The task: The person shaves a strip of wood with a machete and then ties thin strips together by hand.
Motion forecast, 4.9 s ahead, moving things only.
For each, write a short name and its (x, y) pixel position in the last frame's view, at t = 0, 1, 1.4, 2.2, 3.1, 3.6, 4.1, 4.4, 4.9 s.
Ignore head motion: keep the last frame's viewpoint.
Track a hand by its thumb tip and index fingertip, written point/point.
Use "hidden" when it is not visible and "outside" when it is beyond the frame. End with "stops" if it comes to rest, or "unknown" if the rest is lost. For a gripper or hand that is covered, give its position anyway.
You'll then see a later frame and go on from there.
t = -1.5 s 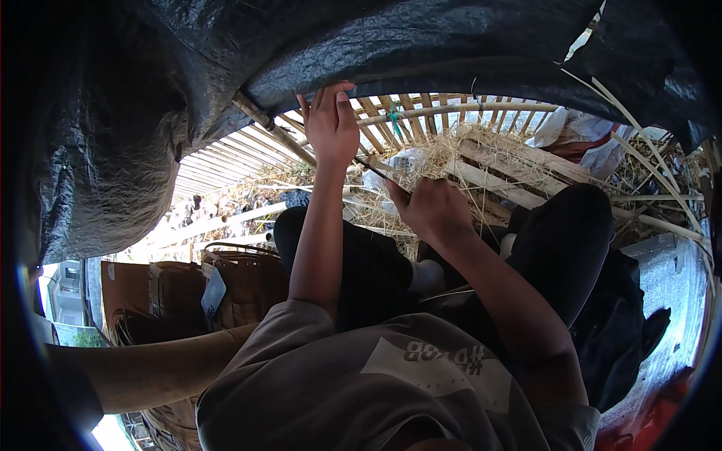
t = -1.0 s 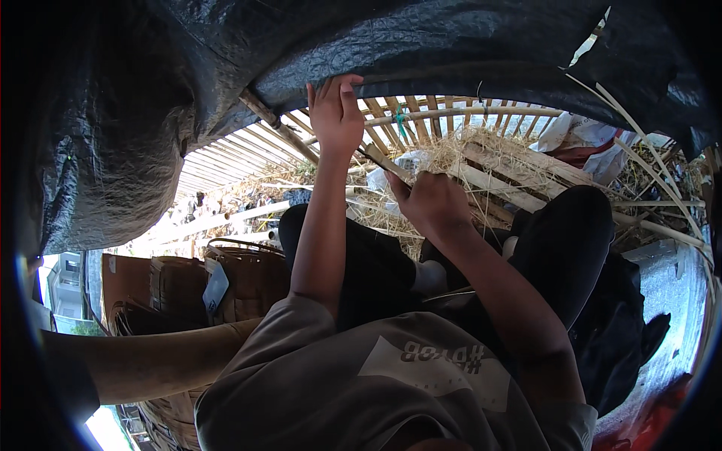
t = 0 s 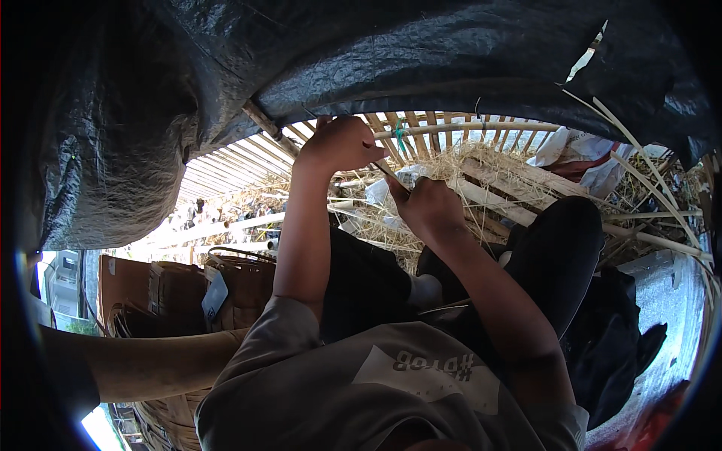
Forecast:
machete with dark handle: (378, 168) (429, 174) (362, 111) (413, 115) (407, 126) (404, 128) (407, 134) (415, 132) (407, 138)
flat bamboo strip: (386, 166) (421, 148) (422, 145) (423, 141) (418, 150) (419, 153) (417, 158) (423, 156) (418, 165)
left hand: (380, 159)/(365, 155) (428, 140)/(425, 141) (434, 168)/(434, 167) (429, 166)/(417, 146) (418, 159)/(415, 157) (418, 162)/(413, 159) (418, 167)/(412, 163) (422, 164)/(416, 162) (419, 170)/(412, 176)
right hand: (390, 183)/(422, 202) (428, 178)/(446, 190) (421, 188)/(440, 187) (440, 149)/(458, 186) (433, 159)/(446, 203) (427, 162)/(445, 200) (426, 170)/(446, 194) (432, 167)/(445, 201) (422, 174)/(435, 210)

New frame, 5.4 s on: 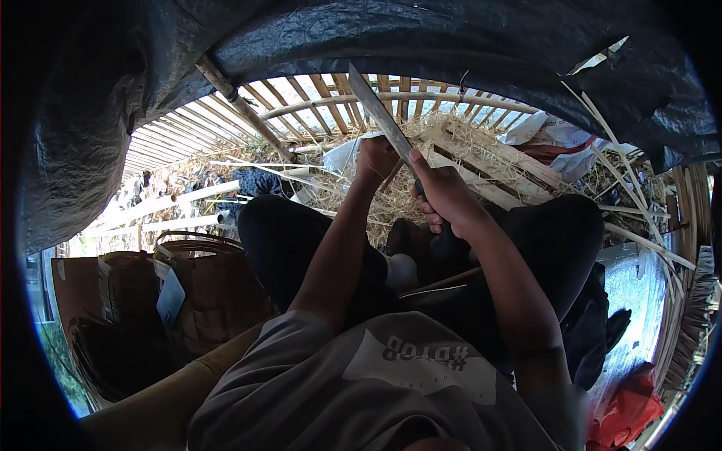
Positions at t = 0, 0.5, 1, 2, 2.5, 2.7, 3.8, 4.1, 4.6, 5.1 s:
machete with dark handle: (391, 131) (403, 116) hidden (346, 175) (351, 177) (349, 174) (329, 150) (347, 143) (393, 168) (434, 193)
flat bamboo strip: (391, 175) (407, 140) (419, 146) hidden hidden hidden hidden hidden (376, 124) (367, 139)
left hand: (404, 150)/(398, 142) (408, 142)/(403, 133) (423, 110)/(426, 88) (361, 118)/(368, 121) (370, 120)/(375, 121) (369, 120)/(373, 119) (421, 150)/(424, 147) (431, 145)/(437, 141) (390, 122)/(394, 120) (393, 122)/(386, 147)
right hand: (415, 155)/(422, 193) (424, 158)/(439, 176) (399, 163)/(422, 183) (350, 181)/(381, 199) (350, 182)/(381, 196) (348, 177)/(379, 191) (389, 197)/(401, 186) (388, 182)/(399, 178) (396, 185)/(399, 183) (390, 178)/(395, 174)

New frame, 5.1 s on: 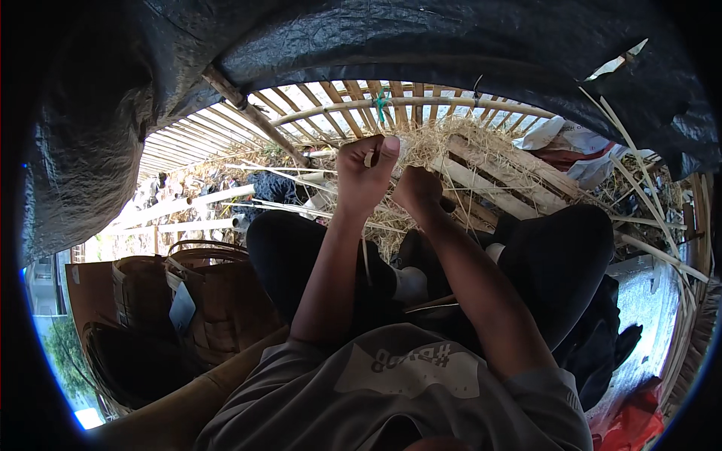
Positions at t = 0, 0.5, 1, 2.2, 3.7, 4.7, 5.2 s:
machete with dark handle: (447, 204) (377, 173) (370, 171) (476, 177) (498, 173) (445, 163) (391, 173)
flat bamboo strip: (371, 158) (346, 165) (340, 163) (399, 147) (317, 197) (356, 158) (370, 159)
left hand: (398, 139)/(392, 165) (365, 131)/(370, 165) (355, 128)/(365, 156) (407, 151)/(423, 128) (269, 187)/(286, 128) (292, 132)/(331, 132) (319, 138)/(361, 155)
right hand: (402, 188)/(407, 184) (397, 179)/(399, 179) (385, 179)/(389, 176) (514, 195)/(523, 182) (532, 200)/(543, 191) (489, 202)/(508, 201) (404, 203)/(419, 207)

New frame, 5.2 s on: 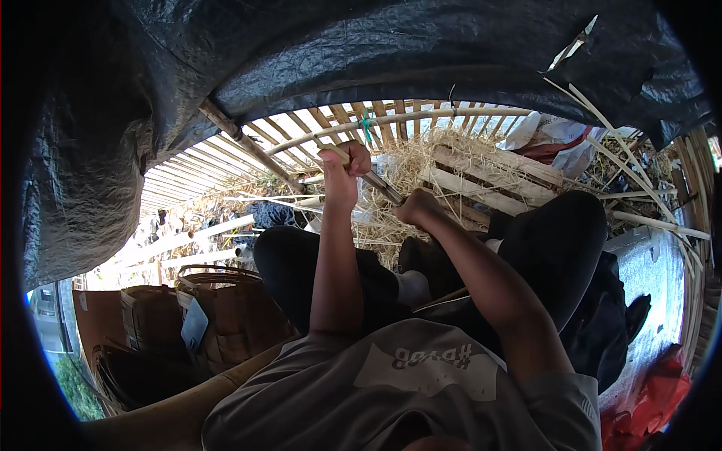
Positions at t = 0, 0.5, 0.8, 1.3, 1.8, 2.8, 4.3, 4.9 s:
machete with dark handle: (381, 186) (369, 166) (362, 173) (359, 176) (367, 178) (379, 196) (348, 180) (366, 185)
flat bamboo strip: (359, 168) (362, 177) (355, 179) (353, 180) (356, 183) (349, 180) stops
left hand: (314, 152)/(352, 167) (306, 156)/(341, 161) (298, 169)/(330, 162) (293, 169)/(327, 175) (303, 162)/(339, 170) (330, 150)/(328, 170) (320, 160)/(318, 177) (325, 158)/(322, 178)
right hand: (396, 211)/(411, 214) (373, 208)/(382, 214) (370, 210)/(382, 218) (368, 206)/(379, 215) (376, 211)/(388, 216) (381, 226)/(392, 230) (361, 210)/(372, 216) (371, 215)/(382, 219)

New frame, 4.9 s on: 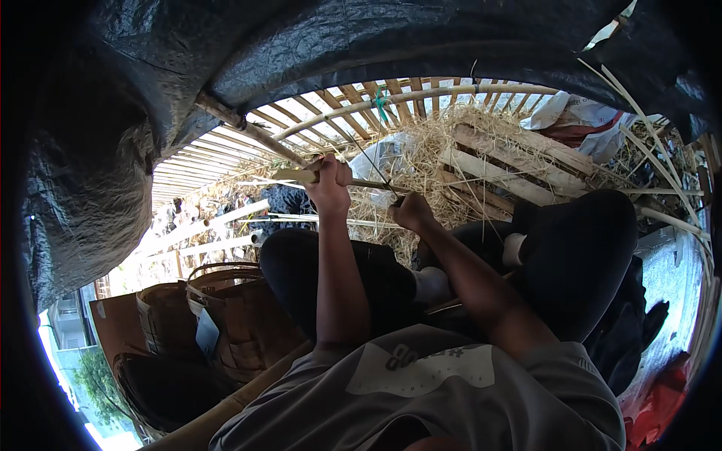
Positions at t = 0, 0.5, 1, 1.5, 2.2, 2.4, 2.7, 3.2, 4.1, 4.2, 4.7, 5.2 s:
machete with dark handle: (379, 174) (384, 178) (396, 184) (398, 183) (381, 175) (400, 186) (391, 180) (412, 191) (417, 197) (416, 195) stops
flat bamboo strip: (354, 182) (352, 179) (358, 176) (356, 175) (351, 174) (349, 174) (356, 175) (361, 171) (358, 168) (357, 166) (342, 168) (345, 167)
left hand: (328, 153)/(326, 176) (326, 152)/(325, 174) (334, 147)/(332, 171) (331, 147)/(330, 169) (328, 144)/(327, 164) (322, 143)/(322, 165) (331, 144)/(329, 164) (337, 138)/(338, 163) (336, 137)/(333, 160) (335, 137)/(332, 159) (313, 140)/(314, 158) (318, 138)/(318, 157)
right hand: (386, 206)/(398, 210) (390, 207)/(400, 212) (400, 208)/(411, 213) (405, 211)/(412, 217) (398, 210)/(407, 214) (411, 214)/(420, 216) (402, 212)/(413, 212) (414, 217)/(426, 218) (426, 203)/(427, 228) (425, 204)/(429, 229) (420, 205)/(436, 218) (420, 206)/(438, 216)

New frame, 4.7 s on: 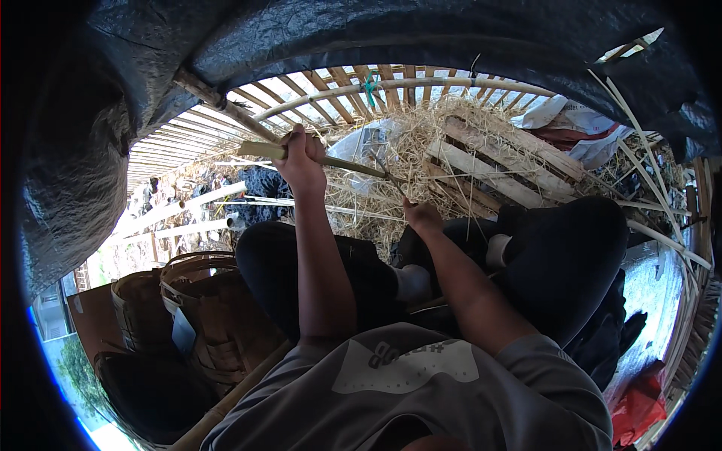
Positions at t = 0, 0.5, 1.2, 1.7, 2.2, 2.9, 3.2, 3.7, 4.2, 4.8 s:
machete with dark handle: (394, 184) (398, 185) (405, 181) (403, 178) (360, 157) (398, 187) (350, 154) (386, 182) (402, 190) (418, 184)
flat bamboo strip: (328, 160) (332, 159) (338, 157) (333, 157) (318, 164) (324, 167) (328, 160) (336, 157) (342, 153) (315, 160)
left hand: (298, 127)/(298, 147) (304, 125)/(303, 146) (310, 122)/(306, 147) (304, 121)/(300, 148) (277, 131)/(281, 146) (284, 133)/(285, 146) (295, 129)/(296, 151) (300, 125)/(299, 147) (315, 116)/(314, 137) (267, 123)/(279, 142)
right hand: (404, 199)/(420, 212) (405, 200)/(423, 211) (415, 190)/(411, 212) (408, 211)/(416, 218) (382, 197)/(394, 193) (399, 204)/(409, 200) (381, 193)/(390, 190) (402, 209)/(412, 208) (406, 213)/(408, 221) (445, 197)/(456, 198)

